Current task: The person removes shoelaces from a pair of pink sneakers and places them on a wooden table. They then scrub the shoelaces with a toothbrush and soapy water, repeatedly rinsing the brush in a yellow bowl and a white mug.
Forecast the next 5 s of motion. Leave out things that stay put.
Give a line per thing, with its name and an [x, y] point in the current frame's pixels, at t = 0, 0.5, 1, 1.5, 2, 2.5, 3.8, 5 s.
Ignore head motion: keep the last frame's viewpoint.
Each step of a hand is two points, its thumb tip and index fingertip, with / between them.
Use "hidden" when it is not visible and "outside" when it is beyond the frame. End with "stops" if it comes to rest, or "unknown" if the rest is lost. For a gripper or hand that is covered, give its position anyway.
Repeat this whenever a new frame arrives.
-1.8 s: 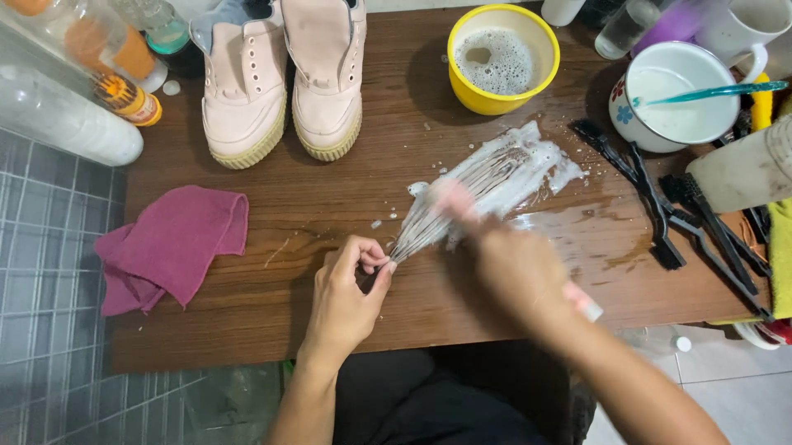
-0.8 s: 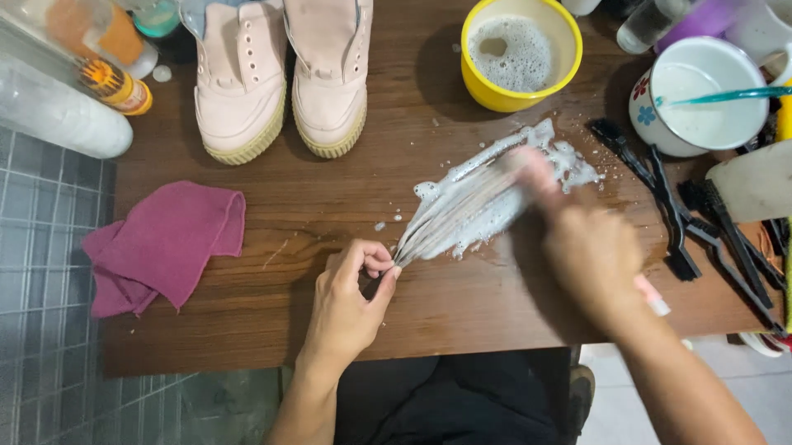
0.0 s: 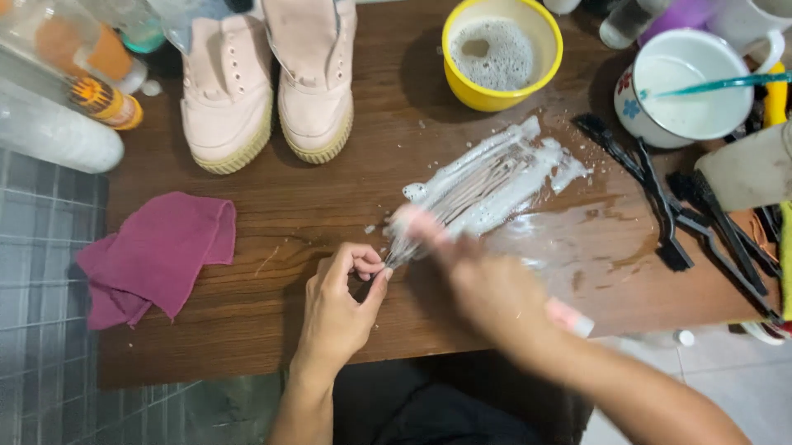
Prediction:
bunch of pale pink shoelaces: [458, 200] [460, 200] [446, 206] [444, 211] [439, 210] [444, 207] [448, 205] [444, 213]
pink long-handled brush: [493, 272] [516, 276] [534, 259] [551, 246] [558, 227] [569, 225] [527, 256] [552, 234]
right hand: [466, 266]/[426, 215] [482, 277]/[447, 226] [498, 259]/[463, 208] [499, 239]/[472, 184] [514, 217]/[497, 174] [522, 197]/[524, 191] [479, 246]/[458, 203] [536, 220]/[521, 216]

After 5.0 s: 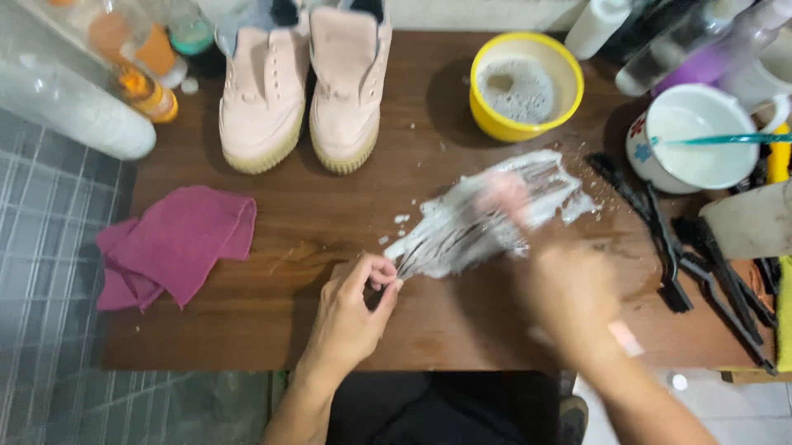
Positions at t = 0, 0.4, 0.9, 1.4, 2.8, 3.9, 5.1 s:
bunch of pale pink shoelaces: [460, 234] [461, 225] [461, 234] [457, 231] [462, 229] [467, 227] [476, 229]
pink long-handled brush: [562, 265] [597, 244] [584, 242] [545, 267] [543, 279] [510, 287] [618, 248]
right hand: [548, 249]/[533, 244] [572, 233]/[547, 204] [551, 225]/[537, 209] [532, 265]/[522, 261] [535, 276]/[517, 259] [489, 280]/[469, 247] [599, 222]/[584, 175]

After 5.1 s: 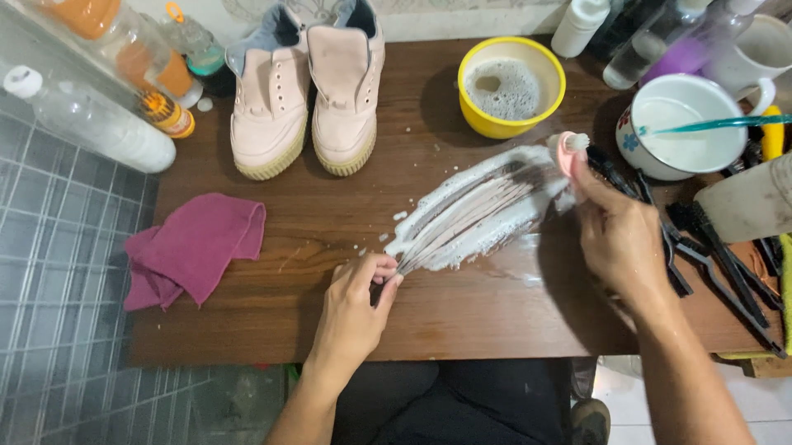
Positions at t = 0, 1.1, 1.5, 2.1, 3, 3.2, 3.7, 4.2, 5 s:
bunch of pale pink shoelaces: [468, 216] [473, 210] [477, 212] [471, 235] [441, 226] [460, 217] [462, 206] [456, 222] [454, 222]
pink long-handled brush: [606, 229] [453, 319] [459, 316] [527, 342] [548, 218] [533, 266] [521, 271] [585, 233] [595, 224]
left hand: [397, 281]/[394, 271] [412, 285]/[406, 272] [396, 251]/[407, 257] [476, 207]/[488, 200] [413, 290]/[394, 246] [416, 275]/[408, 252] [410, 269]/[415, 260] [404, 277]/[410, 269] [400, 281]/[404, 277]
right hand: [586, 204]/[569, 161] [424, 296]/[408, 255] [433, 298]/[414, 258] [495, 342]/[463, 309] [509, 199]/[503, 165] [502, 258]/[461, 215] [481, 272]/[446, 232] [555, 227]/[524, 190] [545, 219]/[522, 167]

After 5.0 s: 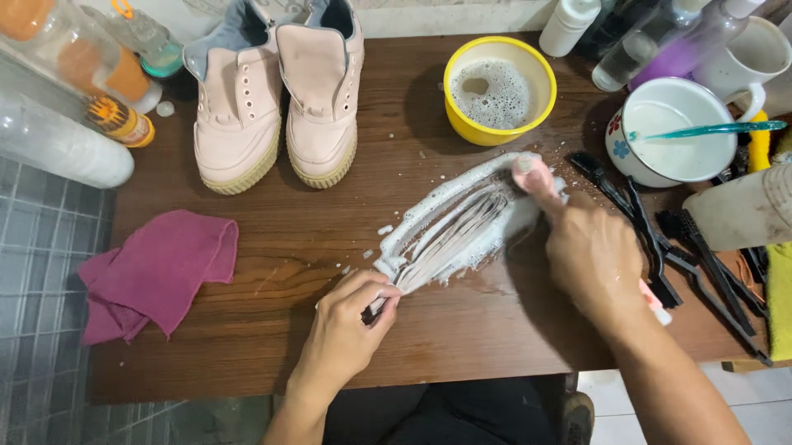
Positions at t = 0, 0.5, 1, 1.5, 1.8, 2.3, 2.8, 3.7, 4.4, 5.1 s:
bunch of pale pink shoelaces: [448, 240] [439, 252] [447, 235] [439, 244] [451, 230] [438, 246] [447, 243] [453, 241] [439, 250] [433, 254]
pink long-handled brush: [594, 241] [532, 283] [499, 320] [537, 272] [504, 309] [531, 291] [571, 262] [595, 248] [554, 270] [561, 275]
left hand: [392, 304]/[396, 301] [392, 302]/[396, 297] [392, 299]/[396, 297] [394, 300]/[397, 296] [392, 299]/[396, 297] [392, 300]/[394, 298] [394, 301]/[396, 297] [395, 305]/[398, 298] [392, 304]/[395, 298] [364, 314]/[366, 296]
right hand: [542, 235]/[518, 180] [491, 277]/[487, 238] [479, 302]/[440, 251] [504, 267]/[484, 238] [484, 295]/[448, 240] [498, 280]/[461, 234] [521, 255]/[507, 196] [560, 245]/[533, 213] [498, 263]/[484, 203] [541, 250]/[518, 212]

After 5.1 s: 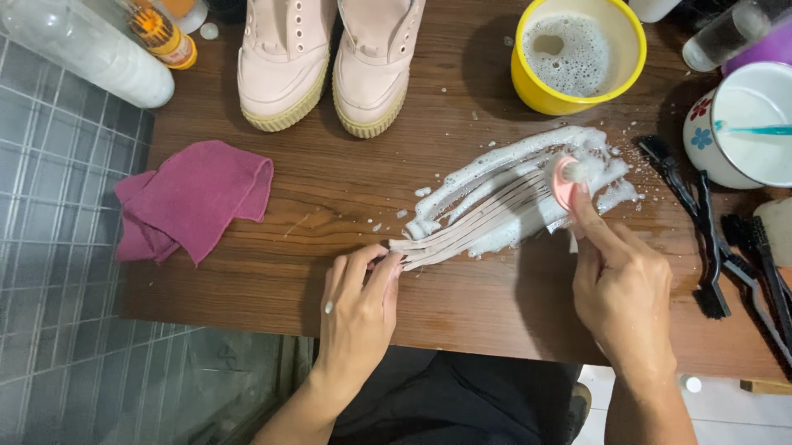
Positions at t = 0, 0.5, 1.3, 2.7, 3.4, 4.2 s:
bunch of pale pink shoelaces: [475, 222] [487, 218] [486, 217] [473, 221] [446, 235] [460, 226]
pink long-handled brush: [609, 266] [625, 279] [661, 221] [649, 227] stops
light blue round-headed scrub brush: hidden hidden outside outside [485, 215] [546, 211]
left hand: [394, 272]/[398, 254] [427, 269]/[417, 255] [430, 272]/[434, 266] [400, 249]/[403, 220] [409, 272]/[408, 268] [414, 259]/[412, 222]
right hand: [593, 235]/[576, 191] [615, 255]/[598, 209] [655, 247]/[656, 185] [727, 281]/[758, 274] [471, 225]/[459, 208] [528, 220]/[518, 197]

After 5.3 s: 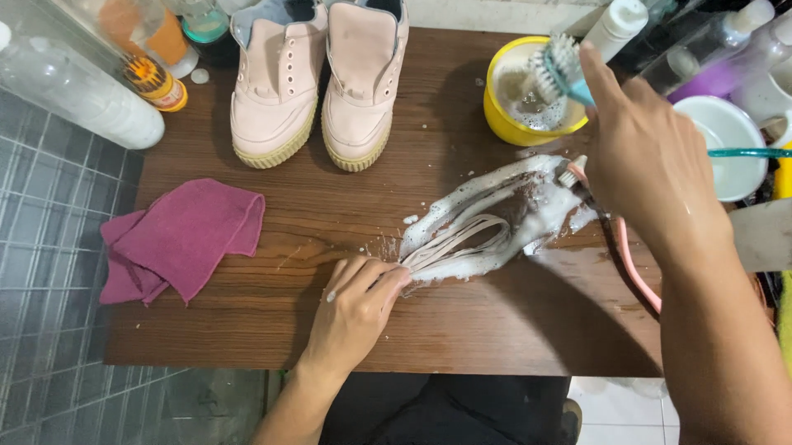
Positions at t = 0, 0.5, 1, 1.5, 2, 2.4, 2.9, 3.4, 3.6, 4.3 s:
light blue round-headed scrub brush: [594, 101] [510, 288] [512, 306] [575, 267] [517, 297] [485, 305] [490, 291] [553, 254] [483, 307] [550, 263]
right hand: [611, 143]/[580, 57] [473, 288]/[447, 244] [469, 300]/[457, 236] [541, 243]/[517, 207] [498, 283]/[468, 239] [479, 286]/[441, 241] [475, 281]/[438, 235] [529, 242]/[501, 199] [458, 294]/[421, 250] [529, 239]/[500, 197]

